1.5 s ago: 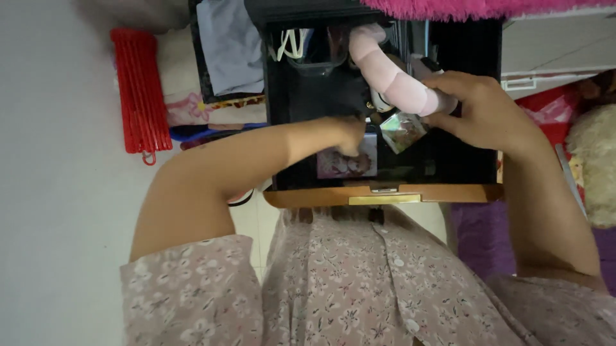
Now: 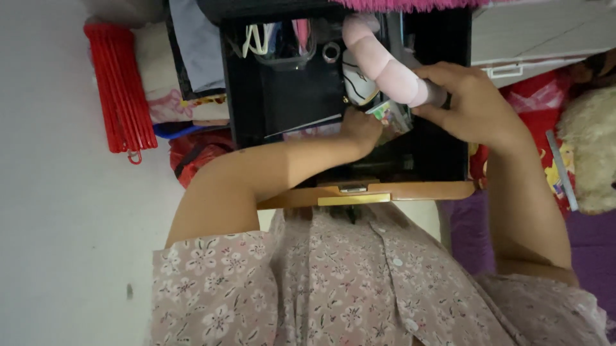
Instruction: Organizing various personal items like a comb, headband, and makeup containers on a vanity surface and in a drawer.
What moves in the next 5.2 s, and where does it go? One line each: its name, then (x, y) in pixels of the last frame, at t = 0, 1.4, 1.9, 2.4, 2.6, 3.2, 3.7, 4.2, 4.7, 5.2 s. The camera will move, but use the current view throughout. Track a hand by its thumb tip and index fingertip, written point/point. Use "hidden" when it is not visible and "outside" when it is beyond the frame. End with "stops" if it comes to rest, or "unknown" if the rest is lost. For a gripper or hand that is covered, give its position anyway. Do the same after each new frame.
pink padded headband: (385, 69) (412, 54) (384, 69) (386, 64) (383, 66) (376, 61) (385, 59) (396, 60) (405, 60) (450, 58)
pink cartoon girl card: (313, 134) (313, 134) (313, 134) (319, 154) (319, 153) (307, 126) (309, 129) (304, 118) stops
slim yellow perfume bottle: hidden (383, 162) (383, 162) (383, 162) (383, 162) (383, 162) (383, 162) (383, 160) (382, 144) (383, 114)
left hand: (372, 129)/(370, 132) (289, 48)/(292, 43) (293, 70)/(291, 66) (328, 152)/(360, 136) (334, 156)/(365, 128) (322, 156)/(358, 125) (350, 164)/(354, 160) (354, 172)/(351, 151) (370, 147)/(372, 127) (390, 89)/(381, 58)
right hand: (416, 111)/(410, 74) (431, 97)/(435, 60) (413, 103)/(412, 65) (410, 100)/(413, 67) (413, 103)/(413, 70) (404, 94)/(401, 60) (411, 89)/(413, 54) (424, 98)/(427, 65) (430, 100)/(433, 68) (451, 85)/(464, 58)

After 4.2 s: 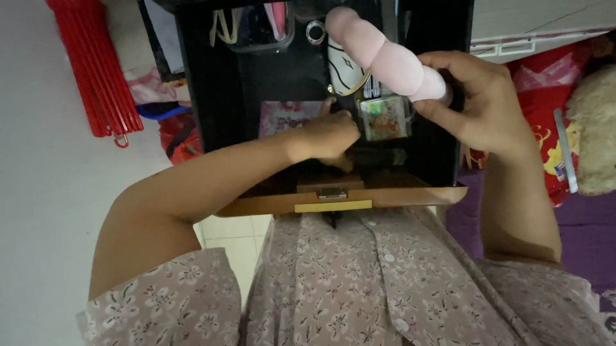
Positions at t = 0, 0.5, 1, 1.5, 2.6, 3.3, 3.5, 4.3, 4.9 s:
pink padded headband: (387, 60) (397, 59) (449, 57) (421, 65) (343, 96) (299, 96) (304, 97) (308, 109) (308, 109)
pink cartoon girl card: (292, 121) (292, 121) (292, 121) (292, 130) (299, 154) stops
slim yellow perfume bottle: (375, 157) (374, 142) (377, 106) (353, 116) stops
left hand: (345, 169)/(343, 145) (361, 145)/(364, 122) (386, 78)/(376, 42) (332, 112)/(322, 88) (266, 113)/(271, 108) (275, 133)/(277, 102) (279, 122)/(284, 101) (258, 91)/(260, 83) (245, 58)/(244, 49)
right hand: (418, 103)/(423, 66) (424, 107)/(429, 69) (448, 91)/(466, 58) (430, 98)/(445, 65) (380, 135)/(365, 103) (321, 108)/(303, 91) (322, 107)/(318, 86) (304, 71)/(305, 41) (287, 46)/outside

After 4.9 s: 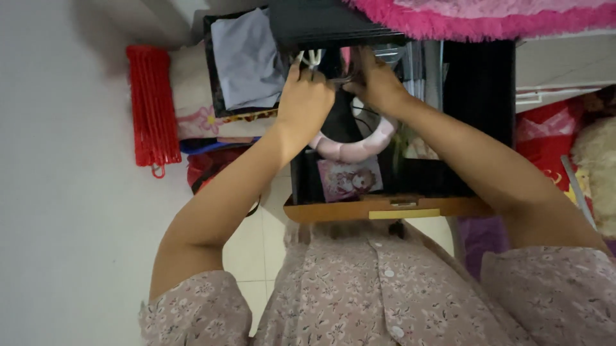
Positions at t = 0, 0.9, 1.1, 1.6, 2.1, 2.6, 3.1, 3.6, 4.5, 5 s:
pink padded headband: (354, 142) (354, 142) (354, 142) (355, 117) (343, 114) (341, 122) stops
small clear case with colorful picture: (420, 147) (420, 147) (420, 147) (418, 143) (448, 114) (452, 144) (457, 173) hidden hidden hidden
slim yellow perfume bottle: (400, 149) (400, 149) (400, 149) (400, 149) (400, 149) (405, 131) (411, 138) (421, 148) hidden hidden
black drawer with golden front: (399, 133) (399, 133) (399, 133) (399, 133) (399, 133) (399, 133) (399, 133) (403, 136) (397, 96) (374, 90)
left hand: (323, 92)/(322, 86) (360, 90)/(360, 85) (361, 86)/(363, 74) (381, 133)/(384, 126) (382, 155)/(379, 151) (393, 162)/(387, 162) (405, 159)/(400, 156) (420, 202)/(406, 190) (396, 139)/(411, 112) (392, 106)/(405, 88)
right hand: (349, 88)/(363, 38) (377, 62)/(386, 49) (387, 60)/(388, 53) (434, 143)/(426, 124) (471, 129)/(480, 118) (457, 137)/(455, 134) (456, 149)/(459, 136) (446, 204)/(445, 190) (442, 134)/(455, 106) (428, 66)/(438, 44)

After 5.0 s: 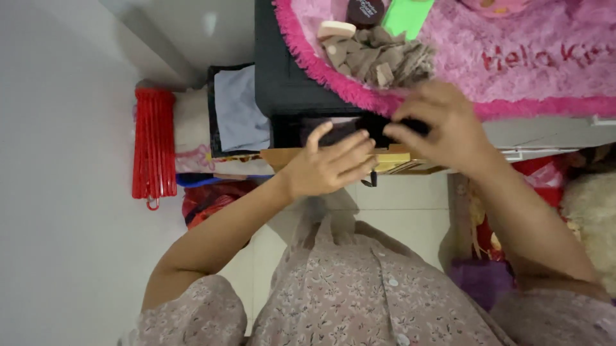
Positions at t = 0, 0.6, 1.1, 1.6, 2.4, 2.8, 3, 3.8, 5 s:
black drawer with golden front: (351, 146) (356, 136) (362, 132) (362, 132) (362, 132) (362, 132) (362, 132) (362, 132) hidden
crumpled beige cloth: (377, 58) (387, 64) (467, 41) (443, 49) (353, 131) (323, 147) (382, 153) (497, 150) (292, 23)
left hand: (360, 167)/(372, 153) (361, 123)/(382, 115) (357, 121)/(368, 97) (335, 119)/(346, 102) (270, 146)/(268, 108) (293, 172)/(298, 147) (296, 179)/(305, 160) (325, 162)/(330, 147) (211, 10)/outside
right hand: (391, 136)/(399, 118) (406, 68)/(414, 54) (496, 21)/(504, 32) (437, 69)/(446, 48) (333, 144)/(325, 133) (307, 156)/(295, 143) (378, 159)/(365, 147) (430, 145)/(443, 130) (274, 7)/outside

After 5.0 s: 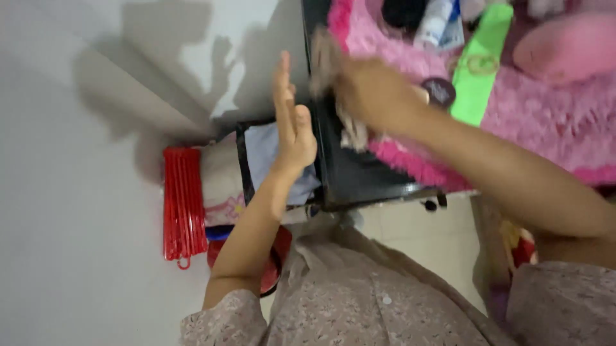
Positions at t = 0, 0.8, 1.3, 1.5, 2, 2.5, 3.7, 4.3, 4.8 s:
crumpled beige cloth: (342, 91) (367, 49) (489, 44) (374, 31) (355, 2) (342, 65) (350, 156) (366, 154) (346, 127)
fluffy pink Hello Kitty mat: (501, 106) (490, 117) (485, 130) (487, 135) (491, 147) stops
left hand: (297, 111)/(280, 65) (366, 38)/(380, 18) outside unknown
right hand: (347, 95)/(344, 86) (369, 91)/(371, 70) (485, 49)/(489, 35) (383, 76)/(380, 53) (336, 36)/(342, 8) (334, 103)/(340, 84) (354, 178)/(337, 164) (361, 166)/(359, 154) (337, 152)/(335, 130)

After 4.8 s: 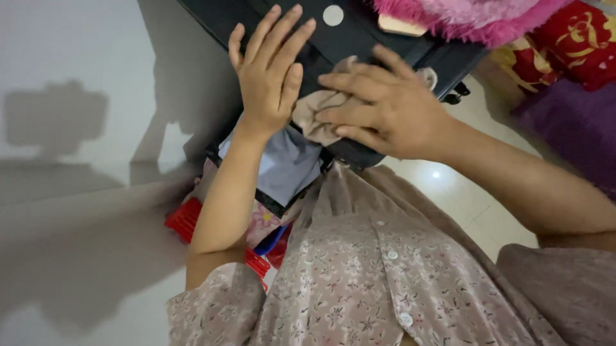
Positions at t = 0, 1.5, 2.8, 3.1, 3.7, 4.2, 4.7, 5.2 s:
crumpled beige cloth: (332, 111) outside stops
fluffy pink Hello Kitty mat: (467, 17) outside outside outside outside outside stops
peach makeup sponge: (400, 25) (386, 36) outside stops
left hand: (298, 61)/(313, 28) (364, 29)/(362, 7) outside (283, 57)/(290, 37) outside outside outside outside
right hand: (340, 140)/(323, 122) (419, 10)/outside (386, 66)/(374, 7) (402, 97)/(377, 80) (370, 61)/(339, 44) outside outside outside

